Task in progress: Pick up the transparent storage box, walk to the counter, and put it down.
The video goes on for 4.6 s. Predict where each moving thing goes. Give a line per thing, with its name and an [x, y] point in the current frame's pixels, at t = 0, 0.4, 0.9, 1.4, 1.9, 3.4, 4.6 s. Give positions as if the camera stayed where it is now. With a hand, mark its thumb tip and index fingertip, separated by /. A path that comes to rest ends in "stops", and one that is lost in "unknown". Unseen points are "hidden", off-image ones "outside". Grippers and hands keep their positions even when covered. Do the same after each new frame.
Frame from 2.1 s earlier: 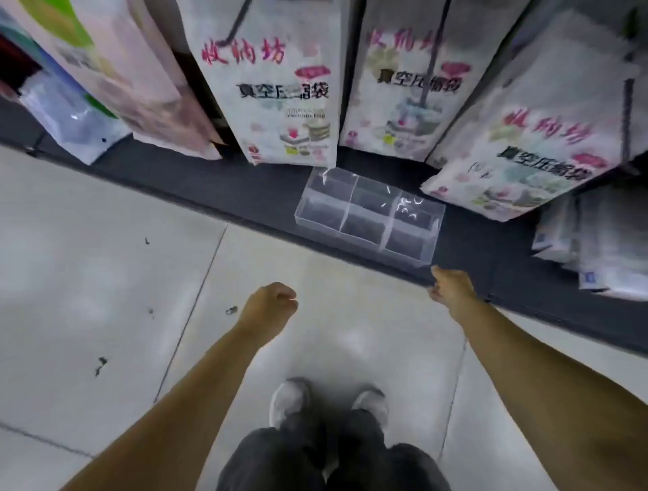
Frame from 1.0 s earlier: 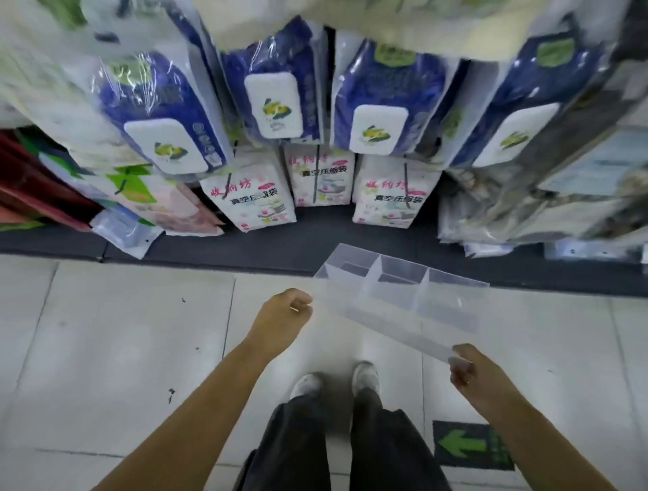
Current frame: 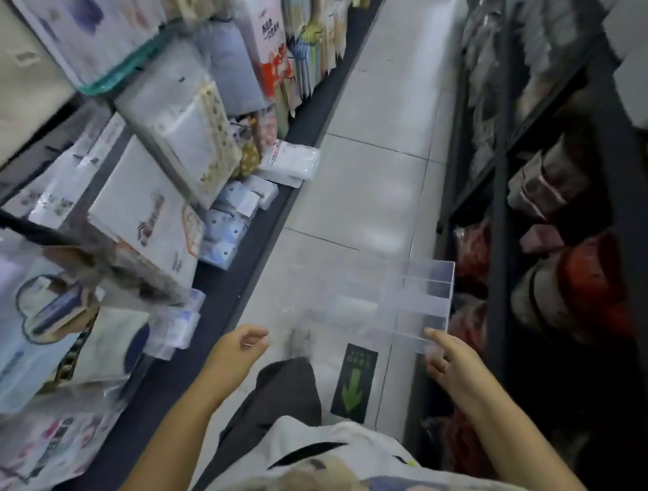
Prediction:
transparent divided storage box: [367, 301] [387, 163] [412, 76] outside outside outside outside
left hand: [268, 343]/[270, 336] [284, 171]/[287, 166] [351, 59]/[353, 58] [363, 7]/[365, 4] outside outside outside
right hand: [421, 332]/[421, 334] [425, 188]/[425, 194] [442, 88]/[442, 94] [438, 8]/[440, 16] outside outside outside

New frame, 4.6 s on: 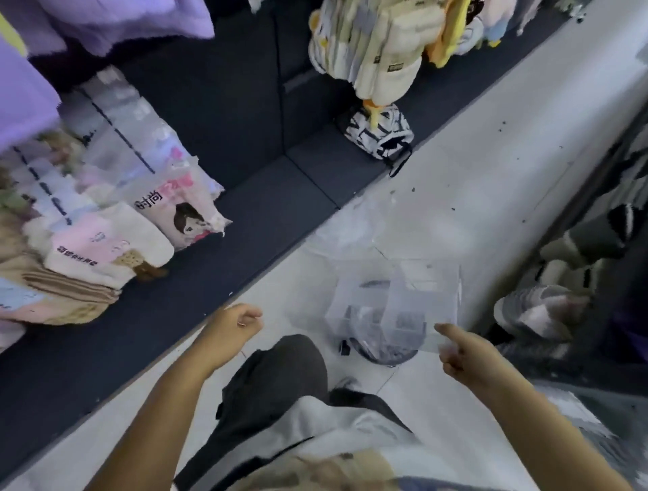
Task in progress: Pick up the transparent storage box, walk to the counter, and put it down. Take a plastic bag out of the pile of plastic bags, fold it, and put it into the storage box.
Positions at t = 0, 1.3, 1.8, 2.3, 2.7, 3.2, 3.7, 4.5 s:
transparent divided storage box: [395, 304] [299, 185] [292, 200] [293, 198] [280, 184] [270, 176] stops
left hand: [261, 319]/[265, 313] [313, 202]/[301, 193] [309, 217]/[299, 205] [317, 236]/[303, 227] [317, 237]/[303, 227] [317, 236]/[303, 227] [318, 231]/[305, 228] [337, 212]/[339, 213]
right hand: [432, 325]/[439, 337] [331, 169]/[333, 173] [323, 182]/[324, 188] [307, 220]/[301, 204] [295, 207]/[289, 190] [300, 198]/[297, 194] [355, 227]/[355, 228] [361, 212]/[348, 199]

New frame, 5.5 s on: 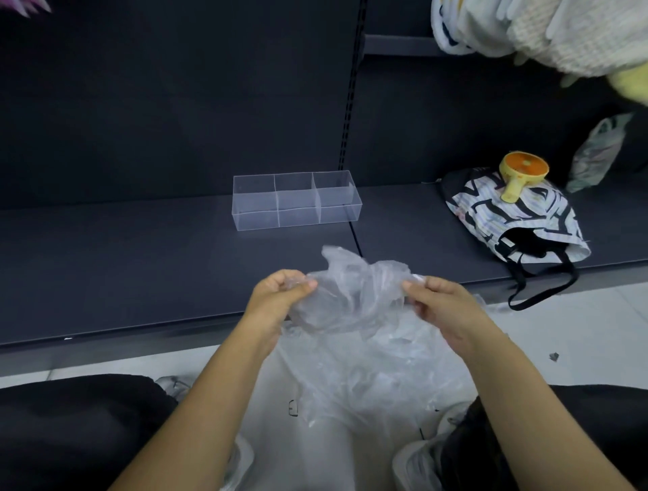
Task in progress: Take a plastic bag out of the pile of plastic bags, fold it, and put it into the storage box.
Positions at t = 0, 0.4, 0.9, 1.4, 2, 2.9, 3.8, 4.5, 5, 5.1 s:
clear plastic bag with handles: [356, 299] [358, 305] [319, 301] [278, 319] [282, 263] [302, 257] [288, 260] [293, 264] stops
left hand: [317, 283]/[309, 281] [307, 295]/[285, 270] [276, 278]/[286, 275] [313, 267]/[300, 265] [261, 222]/[259, 223] [274, 261]/[268, 261] [245, 293]/[240, 285] [271, 276]/[260, 257] [273, 312]/[272, 282] [263, 318]/[271, 300]
right hand: [399, 280]/[402, 291] [421, 253]/[414, 264] [361, 229]/[368, 245] [331, 269]/[347, 281] [363, 257]/[356, 267] [347, 286]/[352, 284] [260, 251]/[257, 238] [275, 279]/[283, 256] [327, 273]/[341, 252] [283, 310]/[291, 275]

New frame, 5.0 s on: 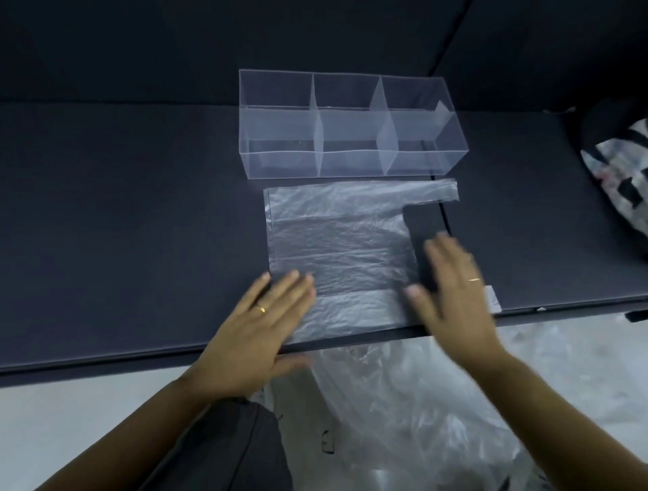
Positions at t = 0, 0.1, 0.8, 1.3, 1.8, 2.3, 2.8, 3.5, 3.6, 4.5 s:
clear plastic bag with handles: [346, 258] [341, 262] [317, 245] [313, 234] [316, 240] [317, 242] [325, 240] [319, 238] [320, 240] [334, 238]
left hand: [315, 346]/[310, 285] [297, 351]/[309, 315] [231, 237]/[240, 244] [234, 202]/[223, 198] [292, 268]/[277, 219] [304, 288]/[290, 225] [300, 275]/[307, 254] [240, 234]/[243, 234] [235, 236]/[234, 234] [311, 287]/[291, 245]
right hand: [409, 282]/[429, 240] [335, 348]/[347, 280] [437, 236]/[432, 246] [414, 211]/[425, 218] [281, 241]/[289, 206] [368, 277]/[372, 246] [371, 262]/[372, 261] [366, 228]/[368, 245] [366, 228]/[365, 244] [372, 255]/[393, 210]

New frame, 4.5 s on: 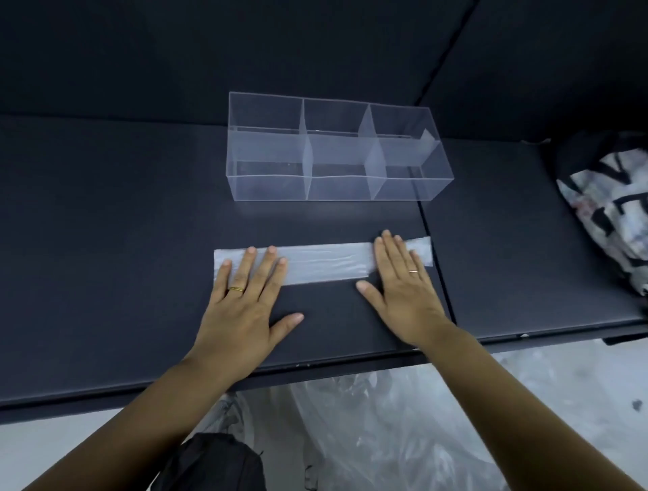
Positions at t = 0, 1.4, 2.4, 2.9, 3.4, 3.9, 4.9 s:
clear plastic bag with handles: [322, 262] [311, 267] [309, 276] [297, 259] [299, 257] [294, 259] [405, 172]
left hand: [298, 313]/[278, 268] [336, 257]/[352, 255] [322, 306]/[326, 284] [281, 246]/[288, 243] [299, 265]/[287, 222] [308, 275]/[264, 215] [306, 226]/[287, 169]
right hand: [360, 279]/[381, 234] [346, 287]/[332, 279] [343, 265]/[341, 264] [314, 265]/[318, 267] [306, 255]/[310, 257] [309, 260]/[317, 251] [422, 164]/[437, 156]

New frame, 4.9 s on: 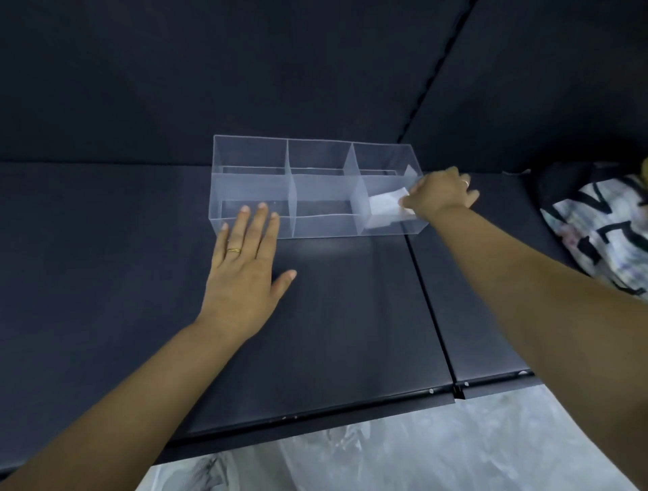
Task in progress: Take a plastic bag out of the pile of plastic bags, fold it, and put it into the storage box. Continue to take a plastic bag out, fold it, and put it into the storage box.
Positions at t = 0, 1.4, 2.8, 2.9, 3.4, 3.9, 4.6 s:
clear plastic bag with handles: [390, 207] [384, 219] stops
clear plastic bag with handles: hidden [386, 357] [315, 344] [319, 342] [303, 353] [296, 342] [284, 308]
left hand: [291, 266]/[270, 210] [341, 352]/[348, 312] [260, 299]/[256, 284] [310, 258]/[303, 266] [274, 259]/[264, 282] [306, 234]/[300, 245] [213, 228]/[220, 238]
right hand: [407, 198]/[421, 190] [427, 280]/[405, 298] [420, 313]/[406, 311] [402, 329]/[403, 321] [402, 281]/[397, 290] [340, 238]/[341, 257] [435, 261]/[440, 250]

